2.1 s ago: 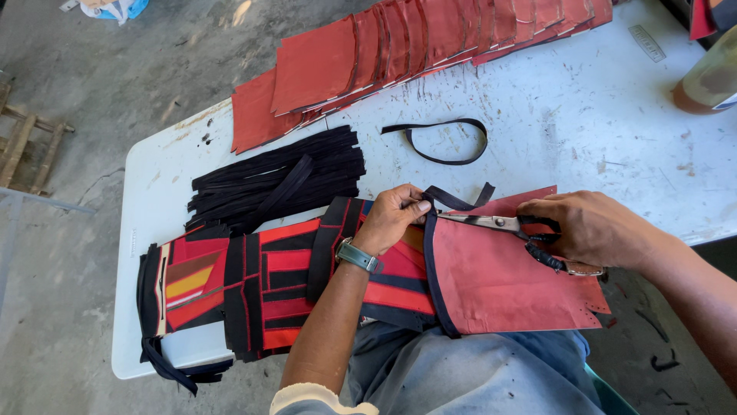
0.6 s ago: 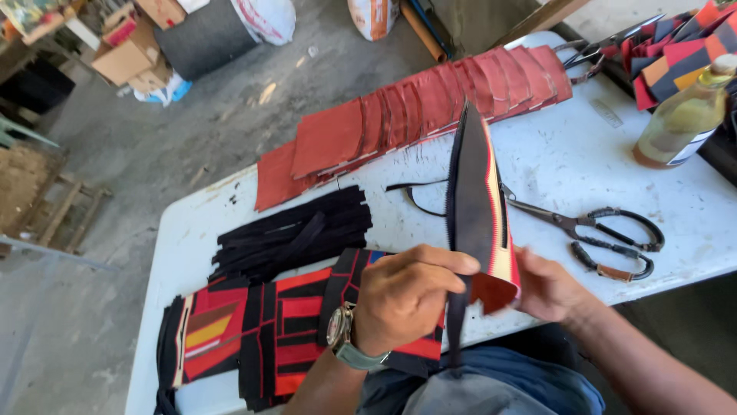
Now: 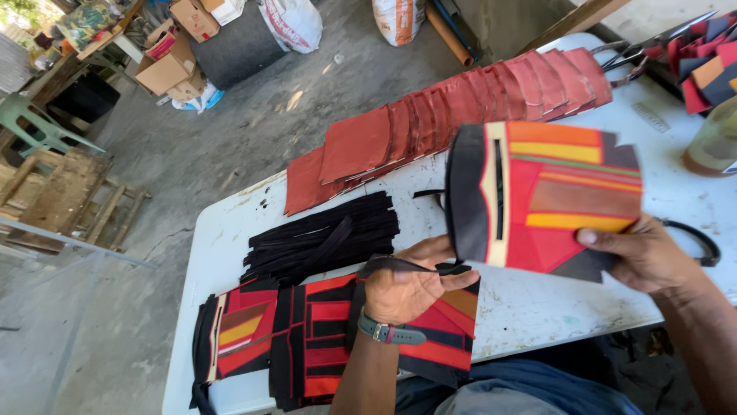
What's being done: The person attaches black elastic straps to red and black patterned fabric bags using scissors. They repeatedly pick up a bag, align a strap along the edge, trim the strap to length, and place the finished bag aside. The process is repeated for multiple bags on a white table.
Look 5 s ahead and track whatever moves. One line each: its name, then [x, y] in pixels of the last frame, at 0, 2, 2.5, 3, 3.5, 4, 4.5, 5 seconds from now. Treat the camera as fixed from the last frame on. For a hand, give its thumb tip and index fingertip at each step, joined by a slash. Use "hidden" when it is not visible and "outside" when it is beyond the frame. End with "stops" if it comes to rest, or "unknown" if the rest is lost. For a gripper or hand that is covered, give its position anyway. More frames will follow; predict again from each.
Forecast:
patchwork bag panel with orange and yellow stripes and black edging: [547, 198] [186, 269] [235, 325] [242, 324] [239, 330] stops
patchwork bag panel with green stripe and zipper: [355, 143] [355, 143] [355, 143] [355, 143] [355, 143] [355, 143] [355, 142] [352, 110]
left hand: [402, 275]/[453, 239] [97, 311]/[89, 293] [182, 319]/[168, 314] [192, 328]/[176, 342] [286, 241]/[281, 235] [412, 217]/[410, 215] [391, 147]/[371, 136] [334, 137]/[340, 118]

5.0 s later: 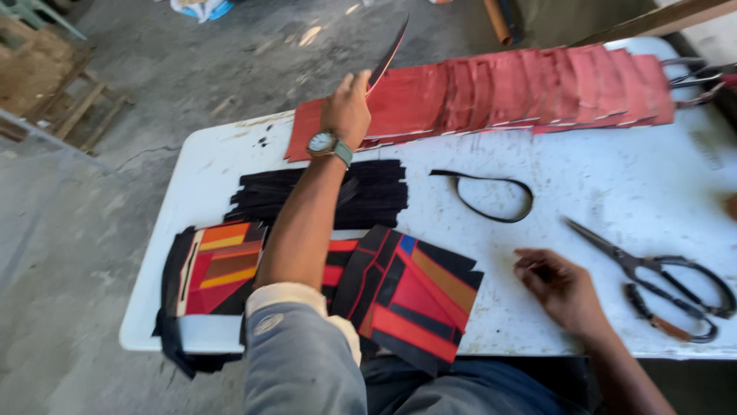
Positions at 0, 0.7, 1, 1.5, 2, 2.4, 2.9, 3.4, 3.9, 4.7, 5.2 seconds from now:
patchwork bag panel with green stripe and zipper: [386, 60] [532, 310] [532, 300] [507, 319] [491, 327] [485, 333] [500, 359] [560, 352] [557, 372] [563, 373] [558, 359]
black elastic strap: [489, 194] [489, 194] [494, 195] [494, 224] [524, 275] [513, 270] [452, 248] [432, 189] [515, 258] [509, 261] [501, 250]
left hand: [361, 86]/[372, 65] [475, 260]/[476, 248] [465, 201]/[476, 190] [483, 259]/[493, 255] [496, 264]/[506, 264] [501, 275]/[516, 272] [358, 149]/[368, 149] [426, 204]/[433, 205] [515, 275]/[530, 263] [520, 286]/[535, 276] [545, 273]/[538, 270]
right hand: [521, 273]/[518, 253] [582, 293]/[571, 267] [583, 288]/[574, 254] [554, 316]/[528, 301] [522, 325]/[517, 312] [522, 326]/[520, 319] [529, 358]/[513, 349] [597, 314]/[597, 305] [558, 302]/[547, 307] [557, 299]/[544, 306] [549, 293]/[549, 285]

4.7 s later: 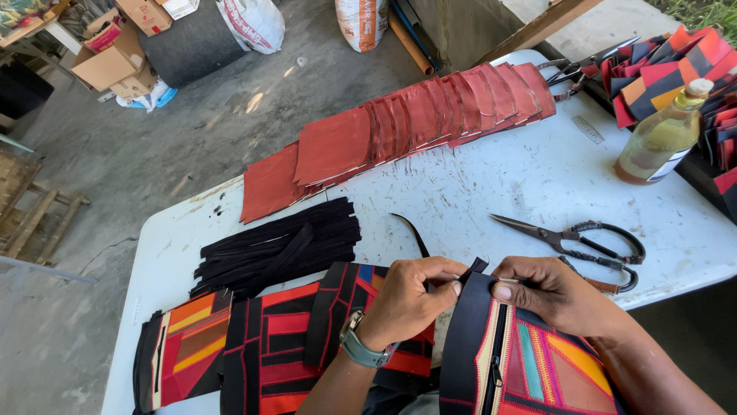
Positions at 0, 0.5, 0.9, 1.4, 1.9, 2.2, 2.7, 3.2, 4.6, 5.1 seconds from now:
patchwork bag panel with green stripe and zipper: [524, 357] [514, 345] [520, 359] [540, 366] [533, 362] [535, 362] [543, 349] [541, 340] [559, 325] [564, 313]
black elastic strap: [443, 265] [435, 258] [435, 256] [474, 279] [476, 276] [478, 277] [481, 283] [482, 288] [502, 279] [510, 272]
left hand: [459, 285]/[470, 274] [475, 268]/[473, 267] [466, 272]/[474, 264] [463, 291]/[480, 280] [468, 291]/[484, 276] [468, 295]/[484, 276] [469, 304]/[487, 285] [467, 312]/[484, 301] [476, 334]/[491, 314] [477, 345]/[490, 325]
right hand: [497, 289]/[491, 298] [487, 285]/[489, 278] [493, 288]/[480, 266] [511, 281]/[498, 268] [511, 275]/[503, 261] [520, 268]/[510, 253] [540, 254]/[528, 236] [552, 248]/[543, 230] [584, 235]/[578, 213] [597, 222]/[595, 204]

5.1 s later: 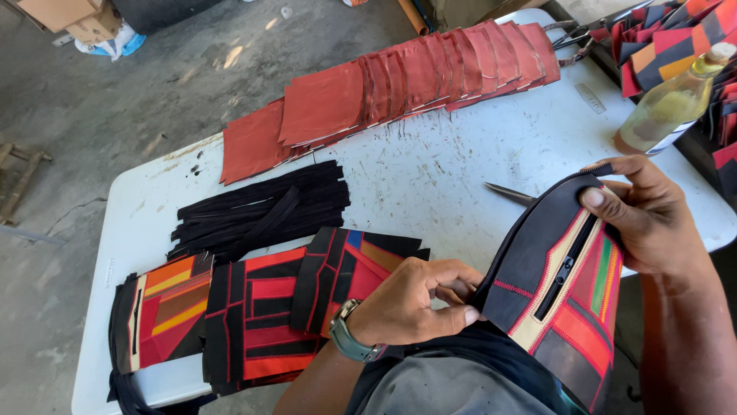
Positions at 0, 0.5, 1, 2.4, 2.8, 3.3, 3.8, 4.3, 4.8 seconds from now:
patchwork bag panel with green stripe and zipper: [555, 282] [551, 278] [550, 271] [500, 288] [486, 299] [481, 303] [551, 245] [494, 280] [493, 278]
black elastic strap: [507, 240] [505, 236] [501, 234] [488, 227] [493, 236] [480, 252] [526, 214] [421, 228] [426, 228]
large black-handled scissors: [530, 199] [530, 199] [530, 199] [530, 199] [530, 199] [530, 199] [530, 199] [530, 199] [561, 213]
left hand: [468, 312]/[482, 293] [473, 322]/[482, 283] [471, 296]/[471, 273] [467, 254]/[461, 247] [487, 247]/[479, 241] [482, 261]/[468, 258] [458, 259]/[443, 254] [393, 221]/[385, 226] [422, 231]/[420, 224]
right hand: [594, 193]/[594, 174] [594, 193]/[598, 178] [598, 193]/[608, 180] [523, 239]/[524, 214] [497, 249]/[492, 229] [493, 248]/[493, 241] [607, 191]/[616, 186] [426, 348]/[417, 307] [590, 252]/[577, 194]

